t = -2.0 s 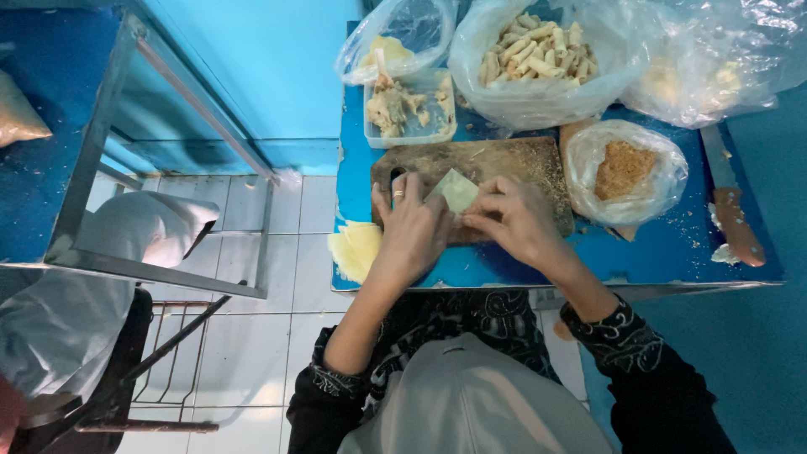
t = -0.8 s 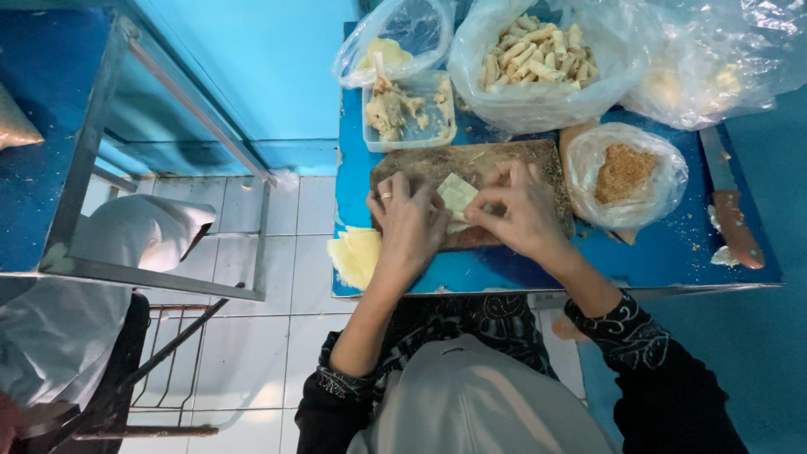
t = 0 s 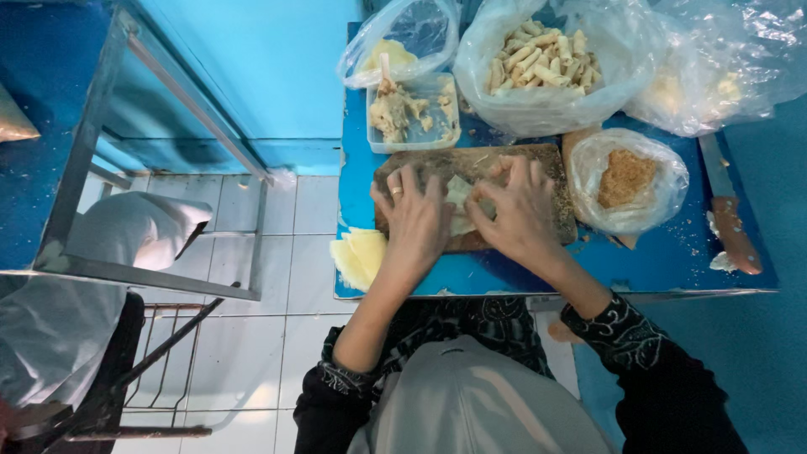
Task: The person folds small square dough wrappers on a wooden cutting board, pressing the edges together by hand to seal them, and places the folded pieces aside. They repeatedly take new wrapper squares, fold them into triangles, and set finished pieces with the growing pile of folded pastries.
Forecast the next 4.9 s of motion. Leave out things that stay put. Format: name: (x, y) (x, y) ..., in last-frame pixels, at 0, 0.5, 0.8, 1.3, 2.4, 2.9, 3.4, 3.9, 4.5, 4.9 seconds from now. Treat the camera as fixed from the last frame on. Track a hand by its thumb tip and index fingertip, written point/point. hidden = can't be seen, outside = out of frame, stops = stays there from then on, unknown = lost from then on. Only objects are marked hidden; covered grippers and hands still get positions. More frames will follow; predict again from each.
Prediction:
pale dough wrapper: (458, 192) (455, 191) (509, 132) hidden hidden hidden hidden hidden hidden hidden
pale dough wrapper: hidden (462, 215) (462, 215) (462, 215) (455, 198) (461, 198) (460, 197) (460, 192) (462, 195) (464, 198)
left hand: (448, 207)/(438, 190) (438, 186)/(420, 174) (443, 221)/(425, 196) (441, 210)/(436, 208) (441, 222)/(430, 221) (449, 219)/(448, 213) (449, 220)/(448, 209) (450, 222)/(445, 215) (449, 219)/(443, 213) (441, 209)/(439, 201)
right hand: (469, 205)/(478, 201) (464, 213)/(461, 194) (514, 145)/(512, 130) (609, 140)/(623, 134) (461, 220)/(467, 211) (486, 216)/(497, 204) (480, 216)/(482, 205) (474, 226)/(471, 215) (468, 215)/(473, 204) (466, 211)/(469, 201)

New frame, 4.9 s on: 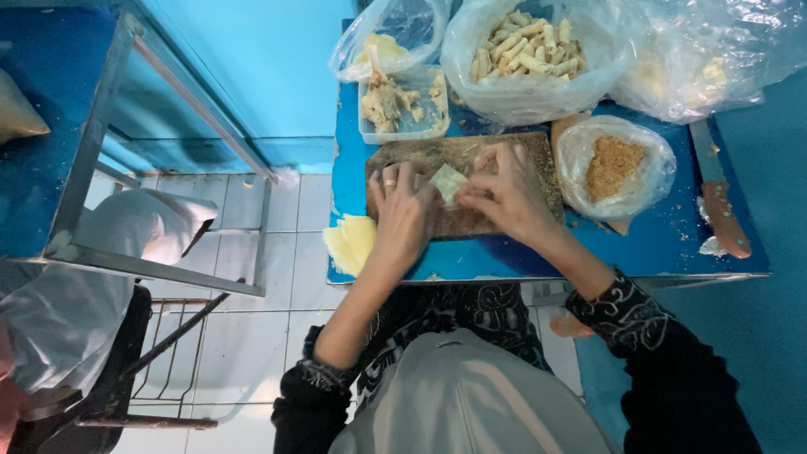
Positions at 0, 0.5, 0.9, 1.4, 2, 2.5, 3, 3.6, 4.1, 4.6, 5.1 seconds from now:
left hand: (436, 200)/(434, 192) (443, 199)/(433, 192) (440, 206)/(431, 198) (435, 195)/(431, 185) (433, 189)/(432, 170) (431, 202)/(431, 194) (435, 177)/(420, 158) (419, 189)/(415, 181) (443, 176)/(447, 157) (437, 199)/(439, 188) (426, 215)/(422, 205)
right hand: (461, 202)/(464, 192) (463, 192)/(467, 184) (463, 193)/(467, 187) (459, 194)/(463, 184) (460, 188)/(468, 179) (464, 199)/(467, 187) (459, 177)/(466, 165) (534, 61)/(547, 46) (588, 171)/(598, 155) (580, 183)/(586, 165) (467, 201)/(482, 191)

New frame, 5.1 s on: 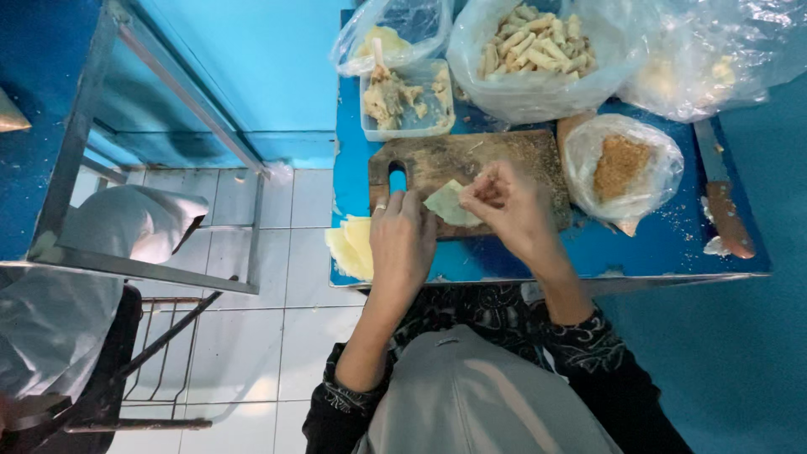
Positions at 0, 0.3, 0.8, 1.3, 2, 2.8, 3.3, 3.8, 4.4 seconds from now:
pale dough wrapper: (451, 204) (464, 203) (514, 183) (459, 207) (454, 213) (463, 215) (453, 216) (450, 214) (452, 208)
left hand: (427, 213)/(423, 203) (444, 209)/(439, 192) (484, 186)/(481, 170) (442, 232)/(440, 218) (433, 229)/(433, 215) (441, 233)/(449, 213) (447, 232)/(447, 216) (434, 253)/(439, 231) (442, 227)/(434, 215)
right hand: (468, 199)/(484, 189) (507, 185)/(528, 172) (549, 187)/(579, 174) (458, 224)/(469, 209) (466, 232)/(468, 220) (486, 248)/(488, 211) (480, 234)/(484, 211) (473, 256)/(473, 236) (467, 229)/(476, 215)

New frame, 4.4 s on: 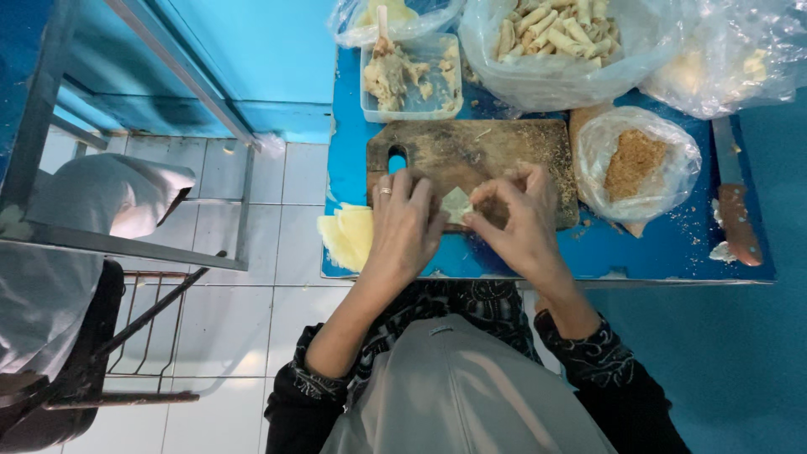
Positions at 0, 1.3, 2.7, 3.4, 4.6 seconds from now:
pale dough wrapper: (456, 204) (456, 195) (460, 182) hidden hidden
small stack of yellow dough wrappers: (352, 235) (352, 235) (352, 235) (369, 236) (595, 181)
left hand: (441, 215)/(432, 203) (432, 210)/(433, 192) (442, 187)/(450, 160) (362, 230)/(351, 212) (397, 200)/(381, 165)
right hand: (466, 218)/(476, 204) (469, 201)/(476, 192) (473, 187)/(465, 168) (381, 241)/(381, 204) (579, 190)/(593, 164)

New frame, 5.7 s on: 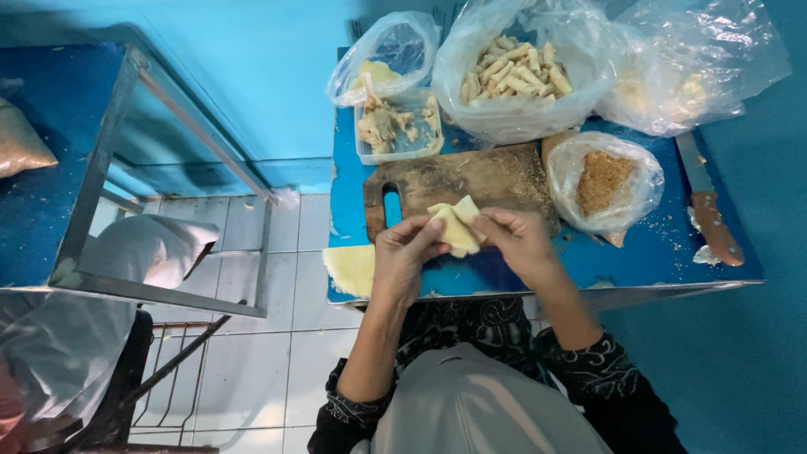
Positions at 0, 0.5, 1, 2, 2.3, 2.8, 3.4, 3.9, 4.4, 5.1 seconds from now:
small stack of yellow dough wrappers: (454, 230) (397, 244) (409, 241) (453, 244) (420, 242) (371, 256) (355, 261) stops
pale dough wrapper: (468, 211) (474, 174) (435, 207) (437, 200) stops
pale dough wrapper: hidden hidden hidden hidden (475, 226) (447, 216) (457, 225) (466, 223) (467, 224) (461, 224)
left hand: (437, 222)/(443, 220) (378, 236)/(385, 234) (388, 233)/(394, 232) (444, 239)/(440, 233) (403, 247)/(405, 244) (360, 258)/(348, 232) (422, 237)/(411, 214) (477, 251)/(452, 220) (479, 250)/(452, 220) (470, 252)/(444, 226)
right hand: (473, 222)/(461, 215) (479, 196)/(485, 187) (452, 225)/(443, 204) (468, 235)/(460, 233) (505, 212)/(491, 209) (449, 241)/(444, 230) (457, 165)/(433, 146) (429, 134)/(418, 128) (427, 135)/(419, 138) (485, 220)/(452, 204)

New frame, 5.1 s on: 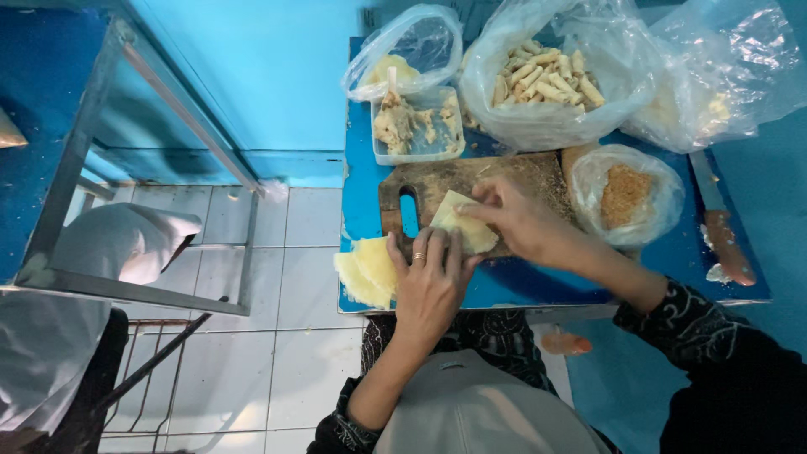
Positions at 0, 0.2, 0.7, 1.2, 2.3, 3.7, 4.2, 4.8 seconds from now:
pale dough wrapper: (469, 230) (470, 229) (466, 227) (450, 232) (458, 232) (461, 223) stops
left hand: (478, 259)/(452, 232) (477, 259)/(451, 231) (473, 260)/(449, 233) (437, 249)/(433, 238) (428, 245)/(424, 241) (451, 239)/(451, 221) (444, 251)/(446, 237) (455, 260)/(445, 251)
right hand: (492, 226)/(460, 208) (496, 219)/(469, 193) (480, 225)/(451, 182) (631, 195)/(638, 157) (586, 197)/(626, 167) (483, 235)/(491, 206) (473, 243)/(473, 228) (469, 246)/(473, 235)

